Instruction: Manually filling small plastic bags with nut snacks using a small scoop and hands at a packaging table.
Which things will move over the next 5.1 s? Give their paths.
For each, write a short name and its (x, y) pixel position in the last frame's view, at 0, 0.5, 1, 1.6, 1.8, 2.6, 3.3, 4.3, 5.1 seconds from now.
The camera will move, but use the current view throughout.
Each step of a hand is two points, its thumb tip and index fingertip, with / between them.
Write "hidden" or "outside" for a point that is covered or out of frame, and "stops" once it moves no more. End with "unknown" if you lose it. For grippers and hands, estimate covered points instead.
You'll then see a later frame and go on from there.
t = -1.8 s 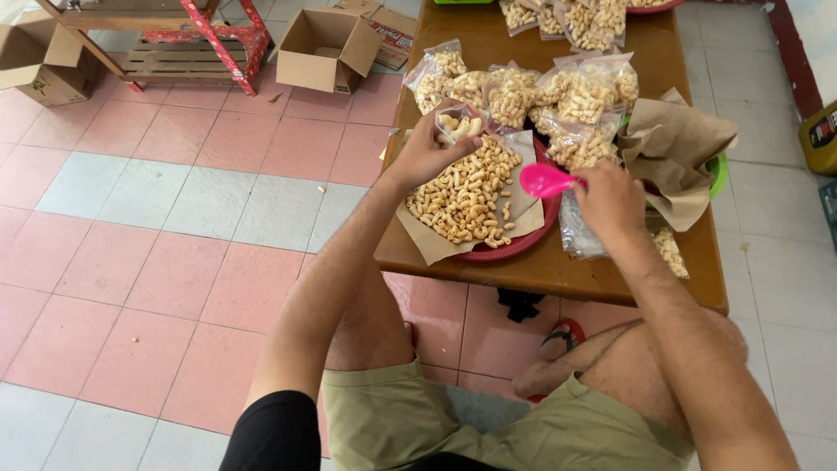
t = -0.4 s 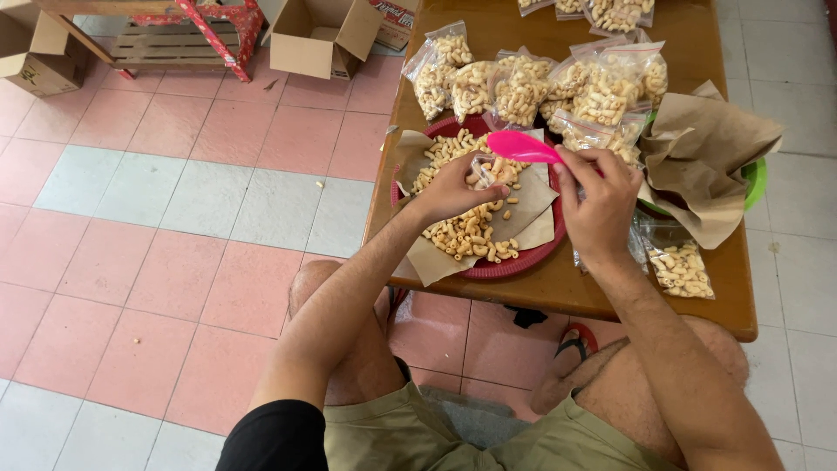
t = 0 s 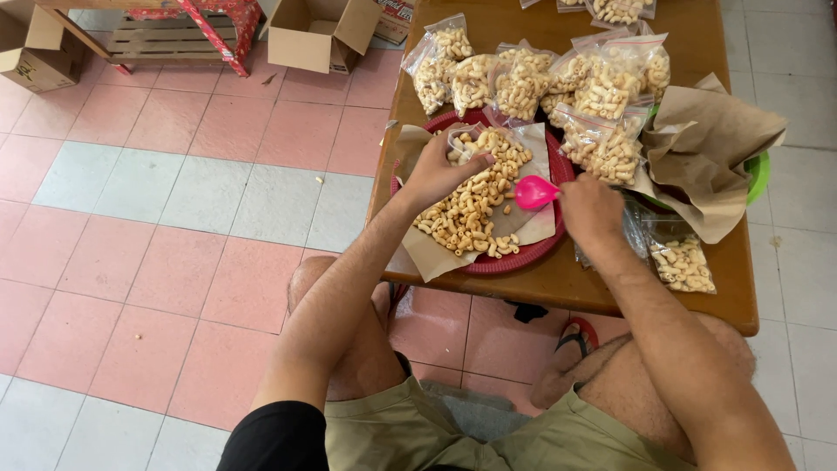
pink plastic scoop: (536, 192) (523, 183) (522, 140) (533, 178) (522, 188) (532, 138) (508, 167) (508, 164) (524, 211)
small clear zip bag of snacks: (466, 148) (466, 158) (489, 169) (463, 144) (461, 141) (495, 161) (495, 170) (495, 171) (474, 153)
left hand: (494, 164)/(482, 145) (486, 176)/(471, 151) (512, 188)/(500, 161) (491, 151)/(468, 115) (488, 146)/(473, 121) (513, 178)/(494, 141) (511, 186)/(508, 146) (501, 192)/(504, 154) (501, 170)/(486, 135)
right hand: (555, 201)/(559, 203) (555, 191)/(551, 189) (561, 154)/(559, 142) (559, 190)/(552, 186) (545, 197)/(534, 192) (576, 163)/(567, 141) (545, 178)/(525, 164) (552, 171)/(537, 163) (557, 217)/(548, 213)

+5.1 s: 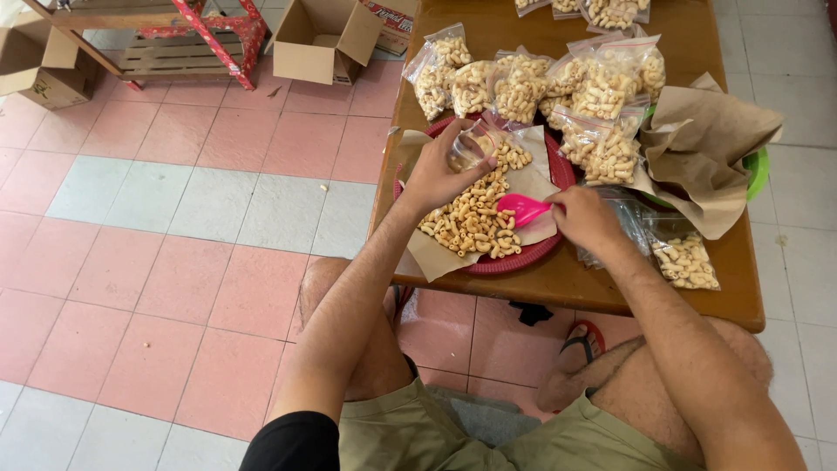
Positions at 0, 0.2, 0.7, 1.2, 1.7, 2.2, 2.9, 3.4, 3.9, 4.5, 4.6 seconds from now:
pink plastic scoop: (523, 209) (518, 216) (530, 139) (545, 174) (508, 230) (527, 157) (529, 163) (487, 246) (501, 254) (537, 228) (534, 213)
small clear zip bag of snacks: (471, 152) (474, 158) (484, 169) (456, 139) (443, 132) (471, 157) (462, 141) stops
left hand: (498, 167)/(482, 133) (497, 174)/(479, 137) (502, 191)/(487, 159) (488, 142)/(477, 116) (475, 137)/(460, 112) (487, 181)/(481, 152) (491, 157)/(483, 136) (488, 158)/(478, 136) (489, 152)/(481, 142) stops
right hand: (556, 215)/(548, 211) (549, 215)/(541, 212) (575, 162)/(565, 146) (577, 190)/(570, 180) (538, 226)/(529, 224) (565, 175)/(556, 162) (567, 172)/(560, 162) (523, 240)/(518, 242) (530, 254)/(517, 243) (586, 242)/(556, 225) (589, 220)/(563, 209)

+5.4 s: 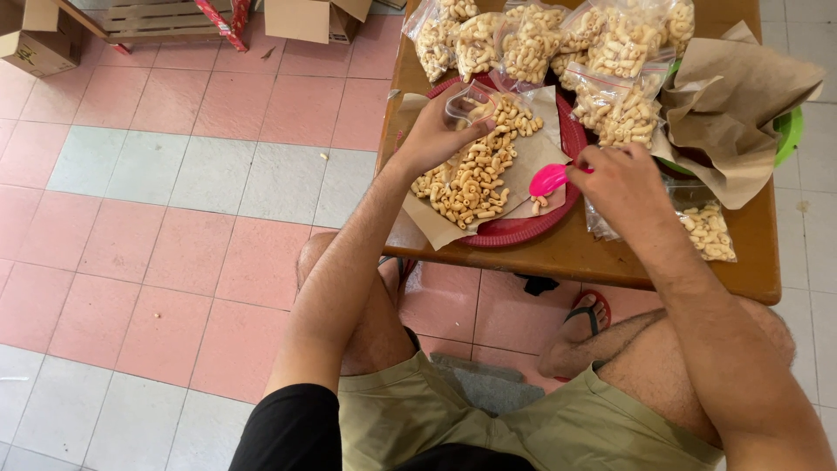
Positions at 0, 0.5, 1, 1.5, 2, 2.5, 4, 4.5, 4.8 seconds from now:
pink plastic scoop: (549, 179) (547, 174) (570, 157) (571, 155) (566, 144) (561, 165) (518, 186) (523, 215) (528, 220)
right hand: (597, 207)/(569, 174) (585, 182)/(576, 176) (602, 162)/(600, 161) (600, 150)/(591, 154) (589, 139)/(587, 142) (588, 165)/(579, 156) (548, 189)/(542, 173) (544, 207)/(563, 211) (554, 206)/(564, 209)

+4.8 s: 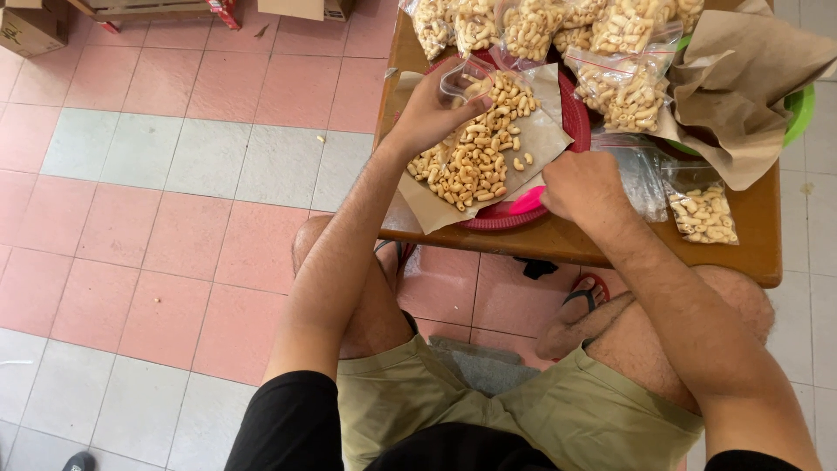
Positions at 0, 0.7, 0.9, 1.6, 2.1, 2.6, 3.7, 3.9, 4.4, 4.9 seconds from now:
pink plastic scoop: (527, 201) (494, 191) (490, 196) (499, 183) (476, 190) (504, 194) (523, 129) (537, 88) (570, 83) (543, 139)
small clear zip bag of snacks: (463, 86) (458, 88) (459, 88) (456, 86) (459, 84) (457, 85) (468, 94) (476, 103) (487, 98) (469, 96)
left hand: (492, 97)/(474, 89) (485, 98)/(478, 80) (485, 98)/(476, 80) (482, 97)/(473, 78) (486, 96)/(471, 81) (484, 98)/(471, 68) (493, 119)/(481, 89) (493, 129)/(485, 102) (516, 117)/(518, 90) (484, 121)/(483, 91)
right hand: (554, 187)/(565, 190) (523, 182)/(542, 192) (514, 189)/(513, 186) (539, 180)/(530, 170) (508, 194)/(502, 187) (534, 192)/(532, 188) (559, 137)/(553, 134) (574, 111)/(567, 100) (602, 108)/(604, 97) (563, 144)/(560, 142)

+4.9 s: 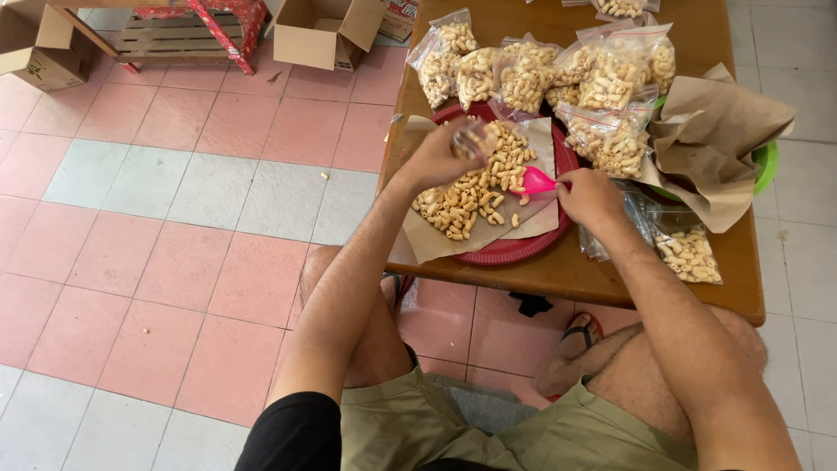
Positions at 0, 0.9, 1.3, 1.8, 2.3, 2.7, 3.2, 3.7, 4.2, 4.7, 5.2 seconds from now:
pink plastic scoop: (538, 182) (553, 139) (511, 208) (526, 156) (549, 131) (526, 229) (486, 233) (489, 195) (534, 142) (560, 133) (517, 195)
small clear zip bag of snacks: (472, 141) (488, 148) (471, 136) (474, 175) (494, 166) (483, 152) (480, 153) (468, 143) (466, 147) (489, 153) (469, 136)
left hand: (485, 163)/(485, 137) (514, 162)/(515, 132) (483, 119)/(478, 99) (497, 187)/(497, 163) (516, 189)/(521, 162) (511, 161)/(516, 126) (510, 164)/(511, 132) (495, 142)/(494, 125) (488, 166)/(481, 134) (511, 163)/(517, 138) (489, 127)/(487, 111)
right hand: (556, 187)/(553, 185) (585, 157)/(585, 149) (535, 209)/(531, 206) (559, 180)/(552, 171) (582, 156)/(579, 144) (553, 226)/(552, 223) (513, 228)/(508, 227) (520, 201)/(514, 191) (573, 162)/(569, 145) (590, 156)/(590, 144) (540, 198)/(534, 195)

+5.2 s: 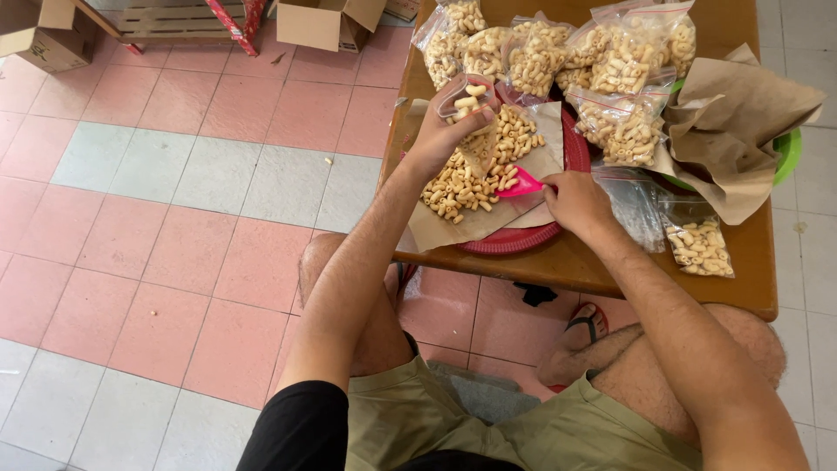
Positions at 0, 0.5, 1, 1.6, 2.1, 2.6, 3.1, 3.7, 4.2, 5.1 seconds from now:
pink plastic scoop: (521, 184) (534, 135) (562, 106) (537, 182) (533, 184) (533, 184) (533, 184) (533, 184) hidden hidden
small clear zip bag of snacks: (472, 122) (481, 143) (500, 141) (494, 127) (527, 134) (536, 129) (540, 135) (534, 147) (530, 164) (522, 171)
left hand: (493, 112)/(491, 95) (497, 166)/(493, 137) (517, 159)/(520, 125) (518, 145)/(514, 86) (511, 156)/(520, 96) (529, 160)/(521, 111) (532, 151)/(525, 114) (524, 142)/(517, 127) (519, 134)/(517, 137) (517, 125)/(514, 133)
right hand: (546, 187)/(540, 183) (579, 160)/(572, 147) (596, 137)/(592, 117) (547, 189)/(555, 157) (515, 177)/(524, 131) (512, 176)/(520, 145) (538, 150)/(538, 136) (544, 137)/(538, 149) (552, 130)/(536, 143) (548, 132)/(539, 137)

